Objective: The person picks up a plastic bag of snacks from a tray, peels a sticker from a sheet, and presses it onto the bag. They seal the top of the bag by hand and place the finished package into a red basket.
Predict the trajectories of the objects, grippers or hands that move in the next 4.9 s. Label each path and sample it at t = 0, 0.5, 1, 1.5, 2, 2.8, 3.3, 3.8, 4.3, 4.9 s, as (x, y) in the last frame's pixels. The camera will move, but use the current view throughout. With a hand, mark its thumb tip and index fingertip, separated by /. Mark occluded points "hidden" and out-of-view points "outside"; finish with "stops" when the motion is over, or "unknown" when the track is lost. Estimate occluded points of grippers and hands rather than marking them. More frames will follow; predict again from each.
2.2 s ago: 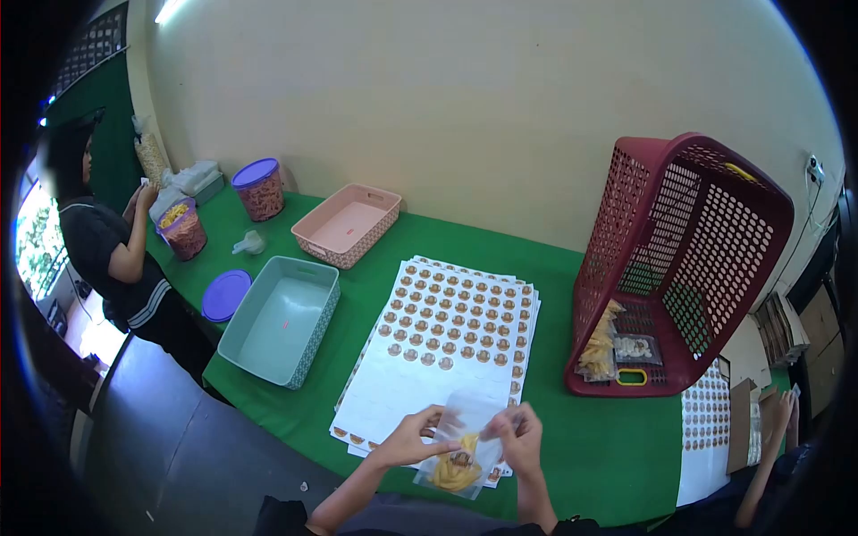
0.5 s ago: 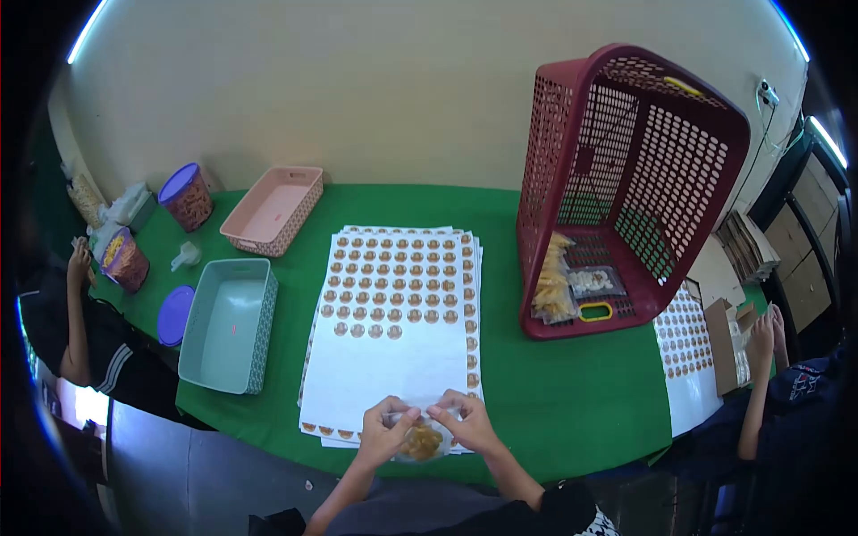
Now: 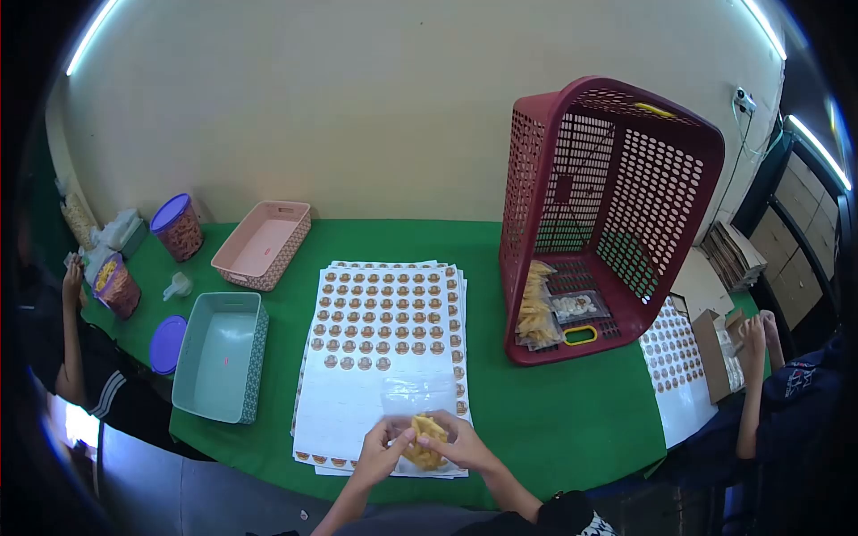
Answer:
clear zip bag of yellow snack sticks: (422, 426) (416, 414) (495, 380) (538, 273) (536, 289) (536, 289) hidden hidden hidden hidden
left hand: (415, 434)/(409, 425) (417, 426)/(413, 413) (406, 420)/(409, 401) (325, 413)/(329, 404) (326, 447)/(321, 434) (366, 469)/(344, 441) (350, 477)/(341, 447) (332, 480)/(337, 452) (325, 482)/(334, 454) (212, 360)/(205, 354)
right hand: (426, 433)/(425, 417) (436, 421)/(444, 401) (496, 420)/(500, 381) (542, 278)/(546, 271) (537, 339)/(549, 328) (370, 397)/(374, 373) (367, 391)/(378, 371) (358, 388)/(375, 370) (363, 388)/(383, 366) (374, 385)/(386, 367)

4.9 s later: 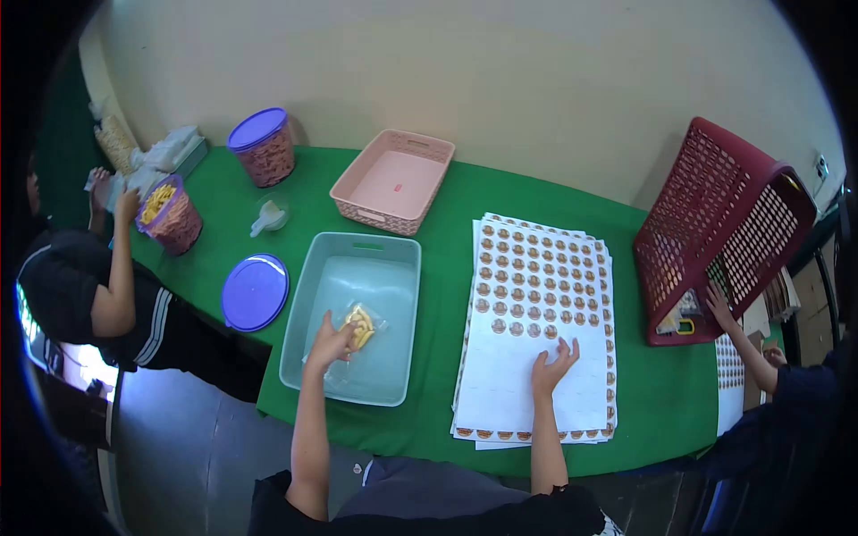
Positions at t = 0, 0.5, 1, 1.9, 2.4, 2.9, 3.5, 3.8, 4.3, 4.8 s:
clear zip bag of yellow snack sticks: (355, 328) (352, 334) (372, 320) (463, 363) (474, 372) (470, 373) (469, 380) (478, 381) (514, 381) (597, 384)
round brown logo sticker: (550, 331) (550, 331) (568, 330) (543, 372) (489, 402) (482, 399) (489, 412) (492, 407) (527, 405) (614, 401)
left hand: (354, 325)/(330, 312) (364, 328)/(353, 324) (392, 357)/(381, 335) (467, 406)/(421, 333) (470, 424)/(459, 359) (456, 415)/(454, 358) (451, 418)/(453, 368) (462, 419)/(465, 369) (497, 410)/(504, 368) (587, 407)/(591, 372)
right hand: (548, 355)/(565, 338) (536, 354)/(551, 336) (541, 352)/(570, 334) (546, 389)/(557, 381) (484, 425)/(489, 419) (472, 421)/(480, 414) (475, 435)/(485, 434) (480, 429)/(490, 424) (515, 422)/(526, 422) (614, 415)/(629, 412)

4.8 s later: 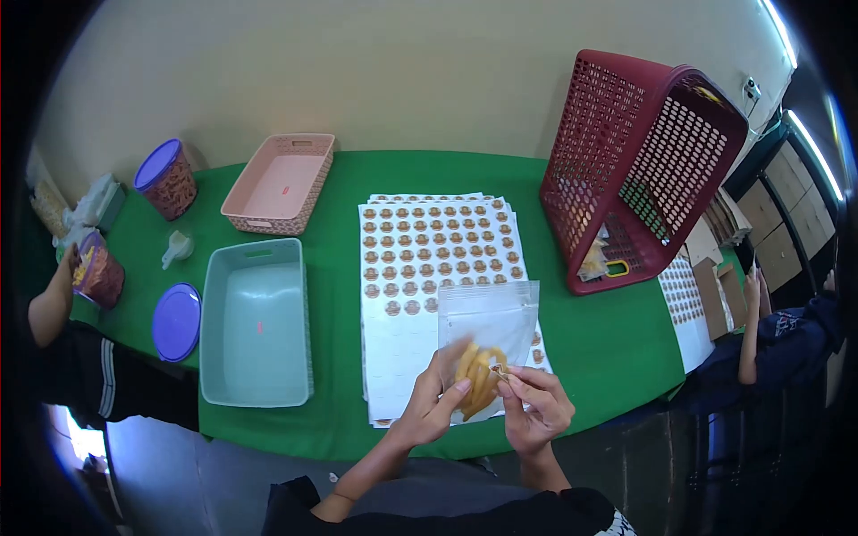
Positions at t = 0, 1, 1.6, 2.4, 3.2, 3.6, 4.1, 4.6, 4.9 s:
clear zip bag of yellow snack sticks: (484, 351) (556, 339) (570, 352) (554, 357) (532, 363) (554, 351) (537, 346) (534, 372) (535, 378)
round brown logo sticker: (499, 370) (576, 355) (582, 366) (557, 366) (554, 362) (553, 360) (546, 369) (538, 377) (544, 377)
left hand: (465, 380)/(466, 340) (552, 365)/(543, 333) (558, 379)/(550, 347) (554, 372)/(540, 351) (538, 361)/(529, 365) (566, 362)/(548, 356) (549, 372)/(511, 346) (525, 354)/(518, 343) (537, 356)/(535, 356)
right hand: (498, 386)/(512, 382) (565, 373)/(578, 366) (579, 387)/(587, 378) (558, 368)/(546, 373) (540, 359)/(527, 367) (558, 356)/(549, 362) (541, 356)/(529, 354) (536, 380)/(525, 376) (533, 388)/(521, 372)

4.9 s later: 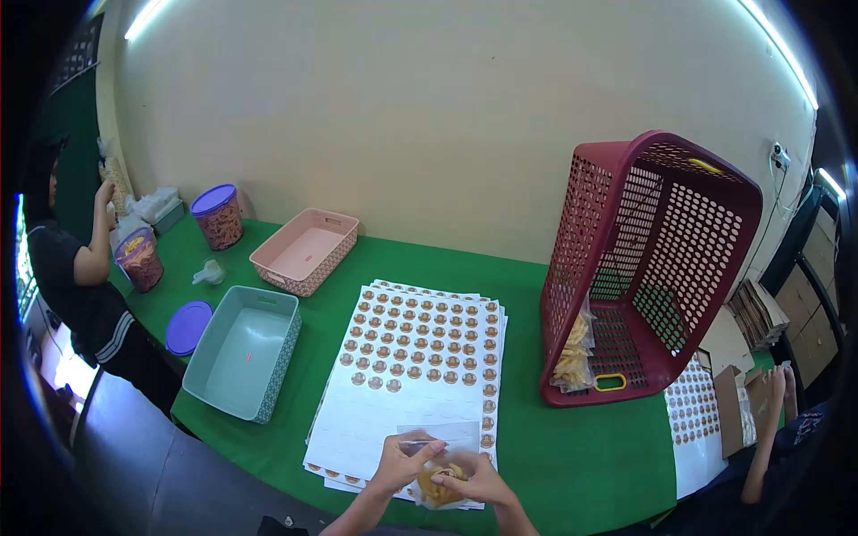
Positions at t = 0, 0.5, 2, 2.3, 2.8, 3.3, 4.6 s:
clear zip bag of yellow snack sticks: (440, 468) (456, 463) (448, 446) (450, 465) (448, 464) (468, 445) (452, 451)
round brown logo sticker: (448, 469) (459, 471) hidden hidden hidden hidden (455, 452)
left hand: (441, 445)/(444, 447) (455, 454)/(458, 456) (434, 431)/(449, 421) (448, 447)/(450, 449) (441, 445)/(437, 447) (461, 452)/(456, 451) (451, 452)/(447, 429)
right hand: (435, 477)/(435, 460) (465, 452)/(466, 449) (457, 464)/(466, 445) (461, 455)/(466, 446) (481, 454)/(475, 452) (472, 454)/(476, 446) (463, 446)/(461, 451)

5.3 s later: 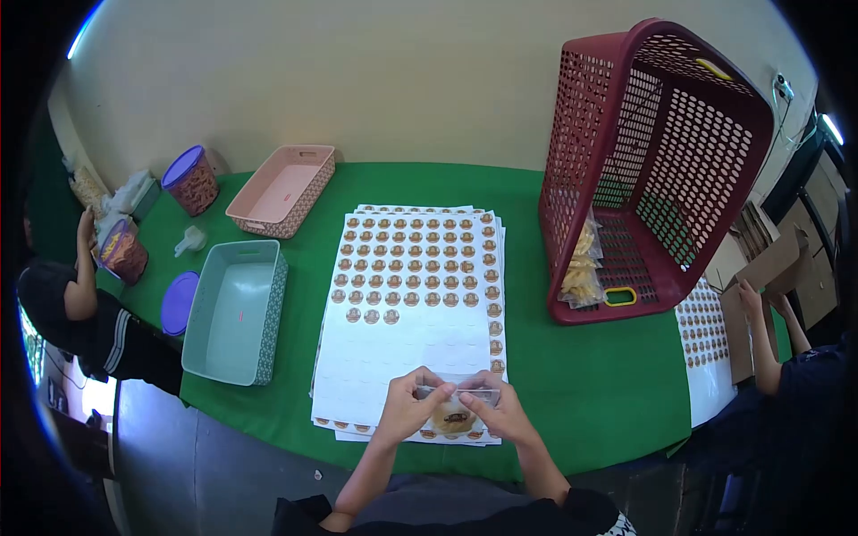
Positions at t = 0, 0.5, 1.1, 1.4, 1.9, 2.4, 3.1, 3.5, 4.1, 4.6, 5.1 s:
clear zip bag of yellow snack sticks: (456, 405) (460, 393) (477, 386) (480, 392) (461, 383) (639, 235) (582, 259) stops
round brown logo sticker: (456, 417) (465, 402) (478, 397) (485, 394) (469, 382) hidden hidden hidden hidden hidden hidden
left hand: (450, 387)/(445, 389) (451, 391)/(444, 393) (469, 385)/(466, 374) (473, 383)/(472, 373) (460, 380)/(452, 367) (320, 354)/(325, 353) (333, 377)/(332, 374) (419, 390)/(398, 366) stops
right hand: (463, 396)/(462, 391) (471, 388)/(475, 391) (500, 368)/(495, 363) (489, 380)/(485, 381) (467, 390)/(466, 386) (642, 238)/(641, 238) (626, 186)/(623, 185) (407, 352)/(403, 336) (392, 349)/(393, 327) (393, 351)/(394, 323) (385, 336)/(394, 297)

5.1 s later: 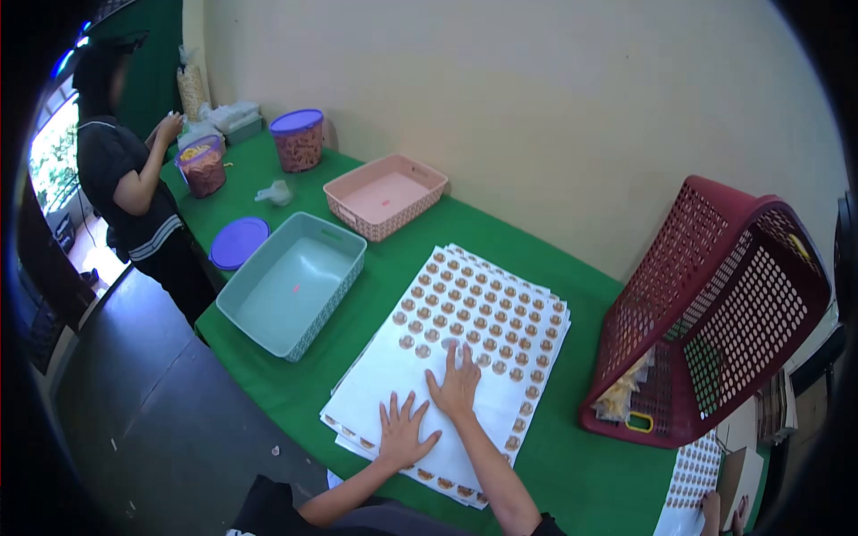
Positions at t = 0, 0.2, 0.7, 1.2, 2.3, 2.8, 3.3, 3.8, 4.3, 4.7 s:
clear zip bag of yellow snack sticks: hidden hidden hidden (256, 234) (491, 476) (504, 451) (497, 436) (502, 445) (496, 449) (499, 453)
round brown logo sticker: (449, 346) (451, 371) (455, 437) (454, 446) (504, 425) (526, 430) (497, 464) (489, 459) (479, 459) (476, 457)
left hand: (440, 433)/(425, 402) (437, 428)/(427, 408) (449, 430)/(452, 436) (418, 417)/(423, 410) (446, 468)/(484, 475) (472, 464)/(470, 431) (482, 479)/(478, 440) (483, 473)/(482, 446) stops
right hand: (429, 374)/(455, 345) (446, 379)/(452, 364) (453, 449)/(455, 444) (454, 451)/(457, 453) (513, 461)/(506, 432) (489, 470)/(524, 438) (514, 469)/(508, 460) (509, 468)/(498, 459) (497, 469)/(492, 462) (527, 478)/(528, 443)

